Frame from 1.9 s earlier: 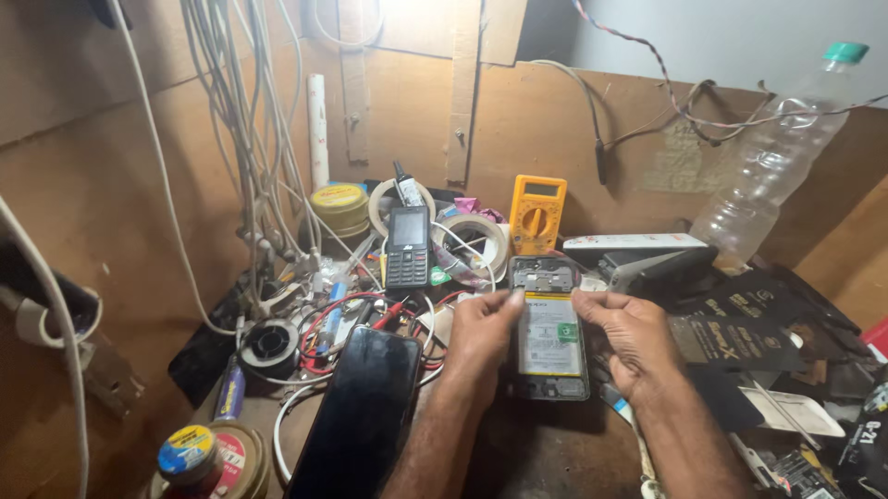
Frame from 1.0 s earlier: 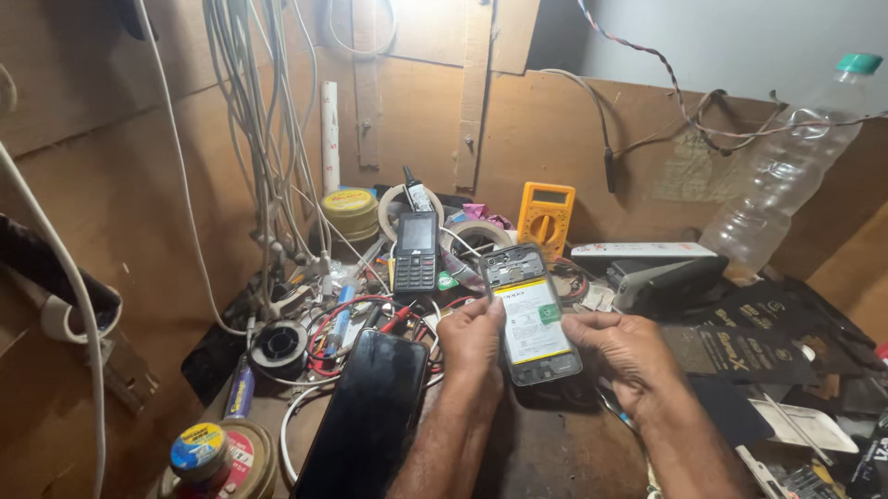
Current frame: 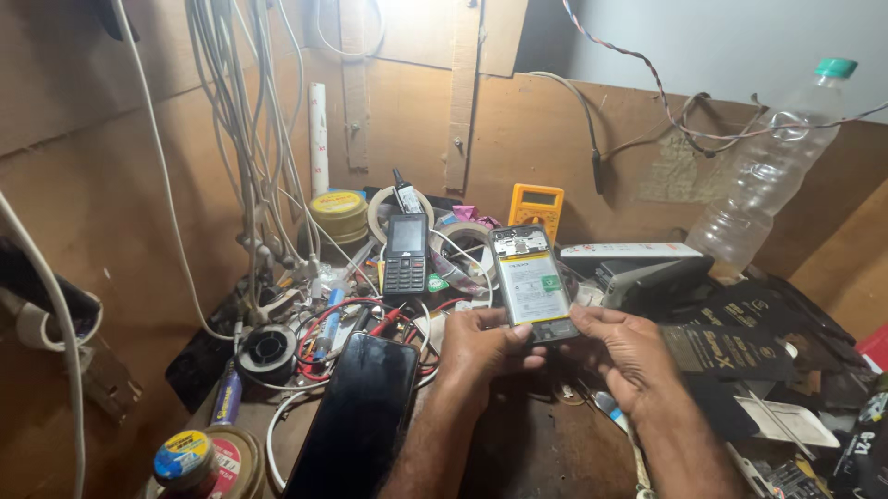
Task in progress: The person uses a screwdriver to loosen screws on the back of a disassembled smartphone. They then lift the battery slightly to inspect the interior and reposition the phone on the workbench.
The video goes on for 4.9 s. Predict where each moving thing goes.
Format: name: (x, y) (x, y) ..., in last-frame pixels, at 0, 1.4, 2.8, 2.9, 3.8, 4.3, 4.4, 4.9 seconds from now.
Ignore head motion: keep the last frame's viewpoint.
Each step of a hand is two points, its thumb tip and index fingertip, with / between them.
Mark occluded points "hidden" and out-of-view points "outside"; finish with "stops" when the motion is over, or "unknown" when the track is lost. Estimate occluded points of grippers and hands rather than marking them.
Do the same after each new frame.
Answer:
opened smartphone with exposed battery: (531, 284) (525, 276) (517, 293) (516, 292) (521, 289) (524, 293) (531, 297) (543, 317)
left hand: (529, 329)/(532, 320) (520, 321)/(524, 318) (491, 290)/(490, 288) (489, 289)/(489, 287) (496, 284)/(498, 288) (494, 290)/(498, 293) (501, 291)/(508, 293) (514, 313)/(517, 309)
right hand: (580, 313)/(570, 311) (558, 321)/(560, 311) (566, 327)/(560, 317) (571, 324)/(562, 316) (543, 341)/(541, 314) (566, 307)/(572, 282) (595, 285)/(584, 284) (586, 312)/(570, 314)

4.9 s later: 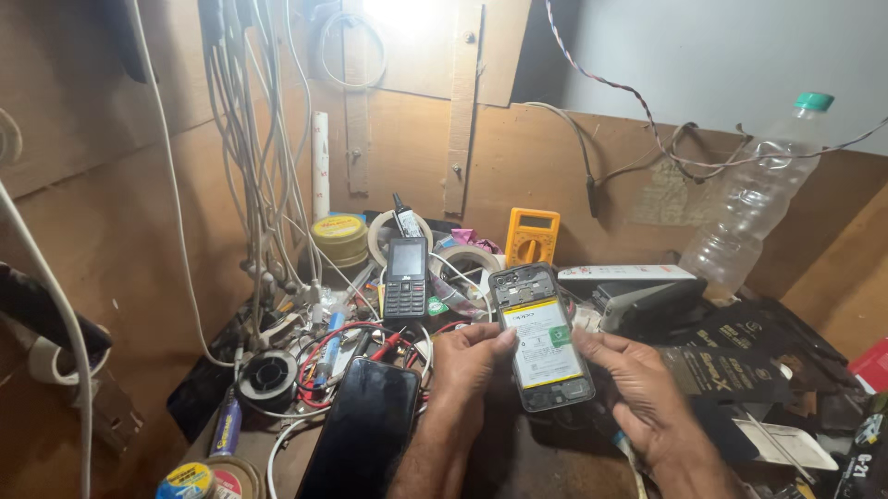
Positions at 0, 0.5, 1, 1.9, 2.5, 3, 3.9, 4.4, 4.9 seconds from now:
opened smartphone with exposed battery: (541, 338) (532, 356) (539, 365) (542, 383) (542, 390) (544, 394) (538, 401) (535, 373) (535, 334)
left hand: (513, 335)/(515, 330) (503, 320)/(514, 311) (512, 326)/(524, 318) (508, 301)/(521, 310) (509, 307)/(518, 314) (512, 310)/(521, 320) (512, 318)/(516, 324) (492, 299)/(506, 303) (507, 326)/(513, 328)
right hand: (584, 334)/(567, 335) (571, 344)/(559, 343) (571, 334)/(557, 333) (578, 325)/(567, 324) (567, 320)/(552, 309) (560, 321)/(545, 311) (556, 332)/(533, 324) (563, 342)/(552, 343) (574, 336)/(559, 336)

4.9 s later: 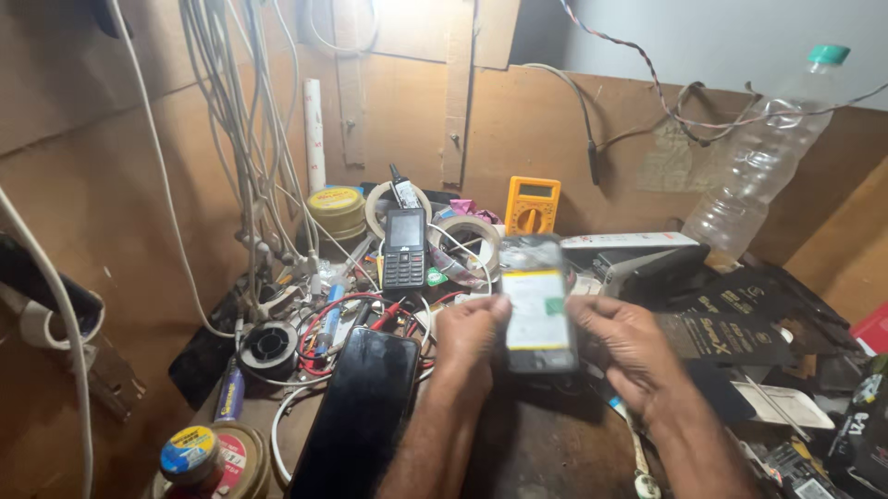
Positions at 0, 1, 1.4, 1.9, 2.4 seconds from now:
opened smartphone with exposed battery: (536, 305) (528, 265) (521, 264) (524, 257) (528, 268)
left hand: (508, 298)/(514, 300) (522, 302)/(526, 281) (514, 297)/(520, 279) (524, 311)/(517, 278) (526, 316)/(523, 293)

